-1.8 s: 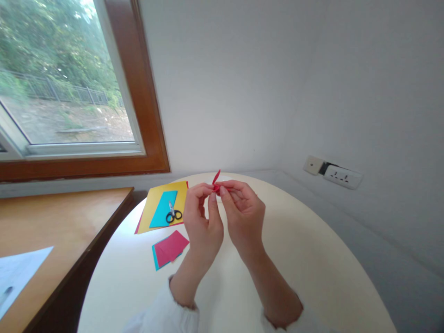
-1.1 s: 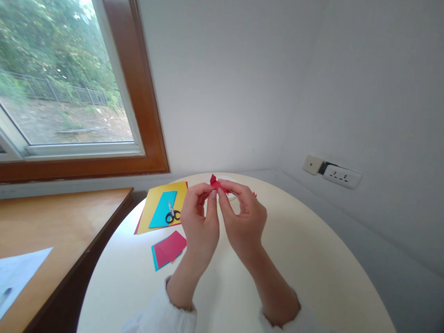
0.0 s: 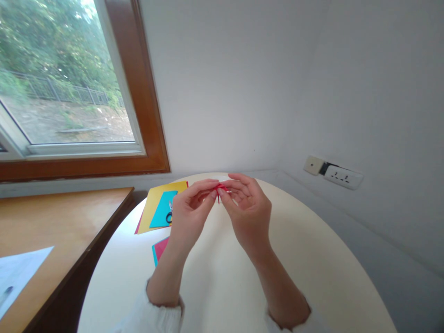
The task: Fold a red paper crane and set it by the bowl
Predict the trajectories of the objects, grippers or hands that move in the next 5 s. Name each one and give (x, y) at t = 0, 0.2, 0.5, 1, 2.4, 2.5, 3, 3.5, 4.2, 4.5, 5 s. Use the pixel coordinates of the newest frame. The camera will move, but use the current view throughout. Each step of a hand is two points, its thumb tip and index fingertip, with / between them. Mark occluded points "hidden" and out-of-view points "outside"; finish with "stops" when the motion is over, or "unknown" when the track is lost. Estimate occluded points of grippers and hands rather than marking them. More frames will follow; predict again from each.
left hand: (218, 191)/(220, 185) (218, 189)/(218, 186) (216, 186)/(211, 184) (218, 186)/(213, 185) (216, 192)/(212, 180) (215, 194)/(213, 184) (215, 194)/(214, 189) (215, 195)/(213, 191) (216, 193)/(213, 193) (216, 190)/(211, 181) (214, 186)/(217, 197)
right hand: (219, 190)/(228, 177) (220, 189)/(238, 171) (218, 190)/(230, 181) (216, 192)/(216, 190) (215, 195)/(219, 184) (214, 195)/(218, 186) (217, 193)/(219, 192) stops

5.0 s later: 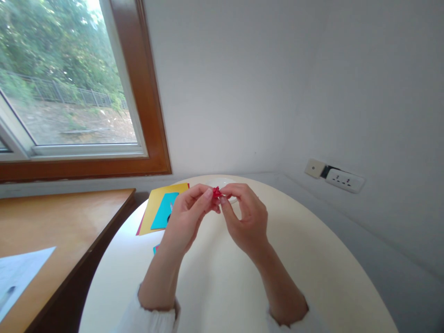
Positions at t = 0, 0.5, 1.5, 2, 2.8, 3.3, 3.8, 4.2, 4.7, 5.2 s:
red paper crane: (216, 194) (220, 194) (221, 195) (220, 196) (220, 197) (219, 195) (218, 193) (217, 190) (221, 187) (223, 188)
left hand: (216, 189)/(219, 200) (220, 197)/(220, 202) (219, 193)/(216, 206) (221, 193)/(218, 206) (218, 194)/(214, 205) (214, 190)/(209, 204) (208, 186)/(202, 204) (204, 182)/(200, 198) (228, 198)/(224, 200) (220, 194)/(225, 192)
right hand: (224, 197)/(218, 196) (225, 195)/(222, 201) (227, 190)/(222, 196) (223, 190)/(220, 199) (223, 190)/(219, 199) (226, 187)/(220, 196) (228, 186)/(220, 193) (227, 187)/(222, 197) (232, 185)/(225, 190) (231, 185)/(224, 191)

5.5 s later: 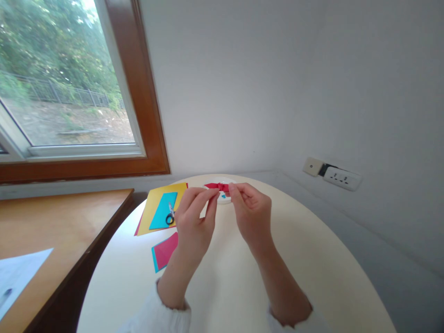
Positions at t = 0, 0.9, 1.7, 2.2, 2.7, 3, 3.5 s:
left hand: (215, 194)/(221, 194) (215, 193)/(215, 192) (209, 187)/(208, 189) (212, 189)/(211, 192) (215, 190)/(213, 190) (215, 190)/(213, 189) (209, 187)/(208, 187)
right hand: (230, 185)/(222, 191) (228, 184)/(221, 191) (220, 189)/(215, 187) (218, 189)/(218, 180) stops

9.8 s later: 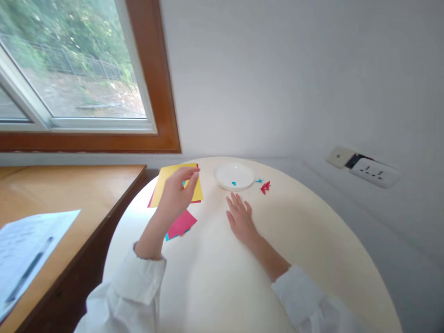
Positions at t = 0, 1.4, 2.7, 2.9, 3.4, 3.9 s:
left hand: (197, 174)/(200, 173) (170, 220)/(176, 215) (180, 221)/(182, 220) (176, 220)/(180, 220) (181, 226)/(185, 221) (178, 225)/(182, 222)
right hand: (229, 211)/(225, 199) (237, 240)/(233, 224) (191, 228)/(186, 226) (189, 225)/(185, 226) (187, 226)/(187, 224) (191, 221)/(189, 224)

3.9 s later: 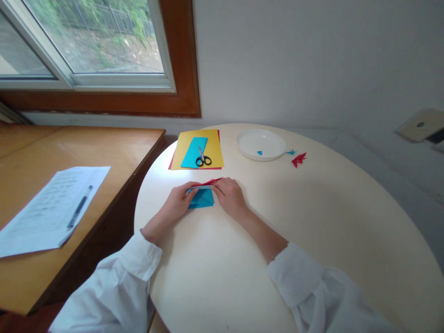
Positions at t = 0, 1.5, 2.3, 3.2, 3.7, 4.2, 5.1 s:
stack of small red paper squares: (206, 184) (205, 180) (204, 187) (201, 193) (199, 197) stops
single red paper square: hidden hidden hidden (208, 187) (208, 184) (208, 179) (229, 167)
left hand: (198, 188)/(203, 186) (192, 187)/(200, 184) (189, 190)/(196, 189) (199, 201)/(197, 197) (193, 202)/(197, 190) (189, 203)/(195, 185) (180, 200)/(191, 185)
right hand: (211, 186)/(209, 189) (224, 185)/(215, 173) (219, 188)/(209, 181) (214, 186)/(210, 187) (215, 184)/(210, 187) (218, 179)/(215, 179) (238, 171)/(235, 173)

